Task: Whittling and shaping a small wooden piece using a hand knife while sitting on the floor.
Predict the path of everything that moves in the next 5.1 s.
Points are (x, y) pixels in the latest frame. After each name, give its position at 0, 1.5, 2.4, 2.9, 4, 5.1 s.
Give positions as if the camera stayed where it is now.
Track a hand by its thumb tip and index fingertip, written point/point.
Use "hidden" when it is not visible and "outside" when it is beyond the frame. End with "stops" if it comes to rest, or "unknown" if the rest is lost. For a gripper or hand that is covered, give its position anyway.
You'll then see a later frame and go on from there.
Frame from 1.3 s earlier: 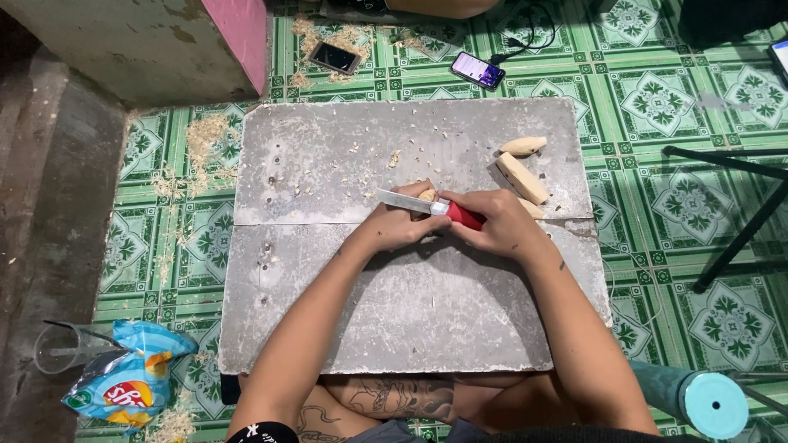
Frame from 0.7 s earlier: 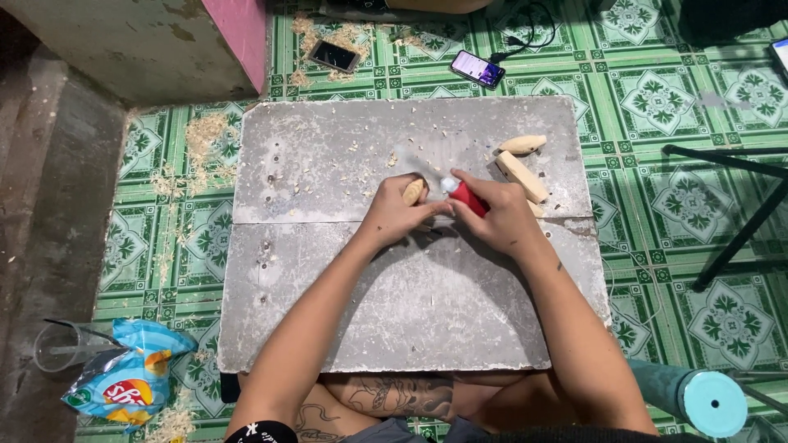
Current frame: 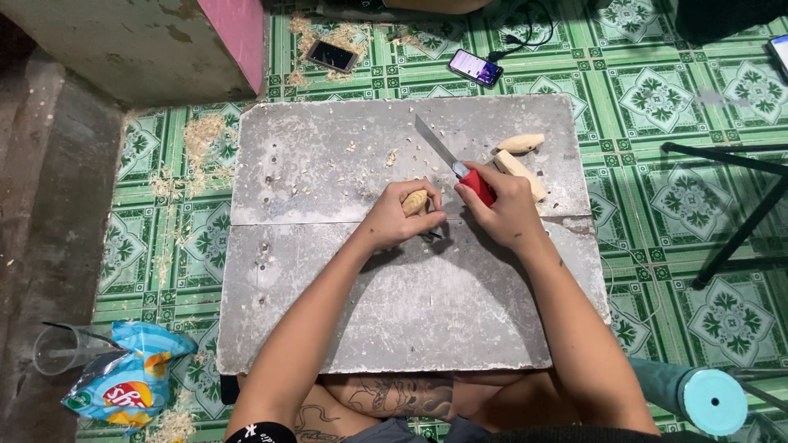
red-handled knife: (457, 166) (452, 170) (438, 185) (433, 195) stops
small whittled wooden piece: (415, 202) (409, 167) (415, 187) (418, 181) stops
left hand: (443, 217)/(439, 207) (431, 176)/(425, 179) (430, 195)/(422, 197) (442, 209)/(428, 196) (447, 213)/(426, 207) (450, 214)/(424, 208)
right hand: (460, 188)/(463, 165) (457, 191)/(457, 166) (446, 205)/(444, 177) (447, 214)/(440, 183) stops

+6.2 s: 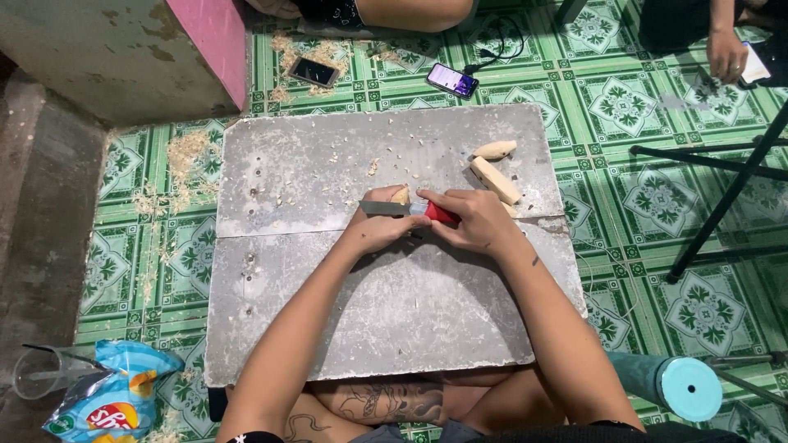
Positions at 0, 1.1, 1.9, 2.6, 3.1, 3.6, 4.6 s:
red-handled knife: (415, 209) (416, 203) (414, 205) (411, 207) (414, 202) (412, 207) (418, 191)
left hand: (429, 219)/(401, 220) (428, 209)/(396, 213) (426, 213)/(396, 214) (422, 216)/(403, 216) (431, 214)/(397, 216) (428, 220)/(404, 212) (424, 208)/(385, 211)

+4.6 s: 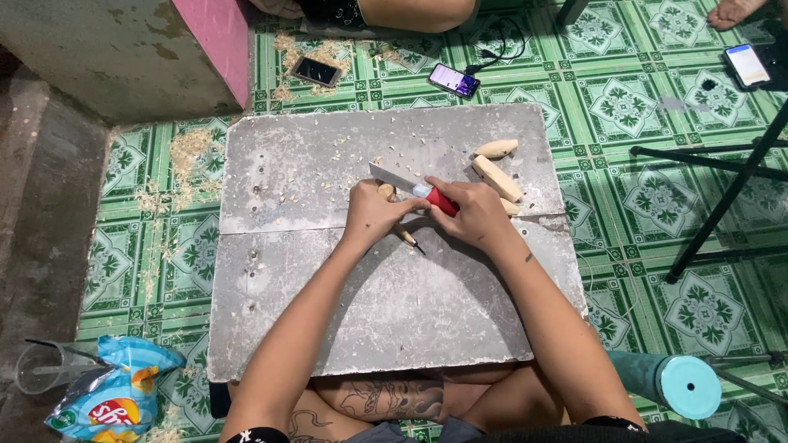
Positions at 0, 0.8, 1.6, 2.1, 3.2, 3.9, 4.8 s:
red-handled knife: (419, 190) (422, 192) (415, 207) stops
small whittled wooden piece: (387, 192) (393, 198) (401, 197) stops
left hand: (425, 206)/(386, 209) (411, 194)/(399, 215) (423, 216)/(407, 218) (435, 221)/(409, 219) (435, 221)/(409, 217) (432, 217)/(407, 219) (429, 214)/(404, 217)
right hand: (434, 206)/(425, 179) (431, 208)/(428, 182) (431, 223)/(423, 198) stops

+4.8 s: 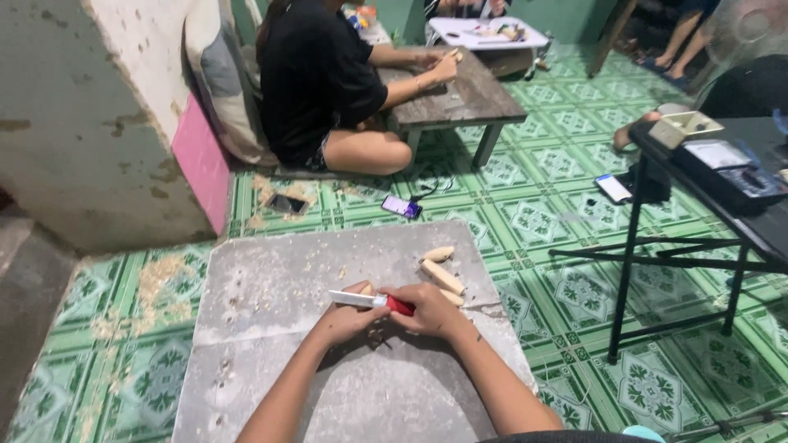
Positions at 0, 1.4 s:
red-handled knife: (377, 300) (392, 286)
left hand: (391, 309)/(370, 313) (325, 363)/(333, 342)
right hand: (391, 317)/(382, 295) (407, 301)/(407, 285)

